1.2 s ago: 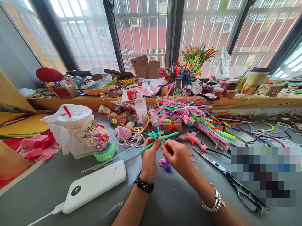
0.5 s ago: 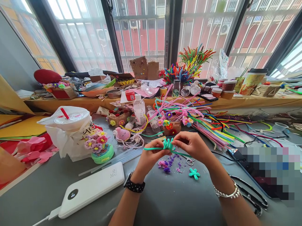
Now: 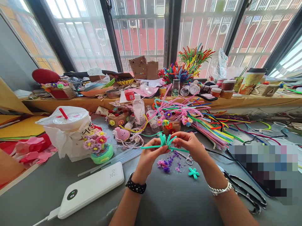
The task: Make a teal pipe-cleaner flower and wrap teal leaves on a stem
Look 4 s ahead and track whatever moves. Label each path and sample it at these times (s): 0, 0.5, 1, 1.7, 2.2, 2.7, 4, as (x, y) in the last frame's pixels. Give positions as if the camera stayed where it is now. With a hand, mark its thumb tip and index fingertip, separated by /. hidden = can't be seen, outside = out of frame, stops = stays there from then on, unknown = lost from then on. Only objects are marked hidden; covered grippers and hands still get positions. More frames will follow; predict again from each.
teal pipe-cleaner flower with long loose ends: (165, 142) (168, 144) (166, 144) (162, 140) (161, 143) (159, 138) (156, 138)
left hand: (168, 147)/(166, 146) (171, 150)/(172, 148) (169, 146)/(170, 146) (161, 141)/(159, 142) (164, 143)/(163, 144) (158, 140)/(156, 140) (160, 141)/(158, 139)
right hand: (173, 140)/(171, 140) (171, 141)/(171, 143) (169, 142)/(169, 147) (167, 143)/(167, 141) (168, 141)/(166, 140) (166, 146)/(164, 145) (162, 150)/(162, 156)

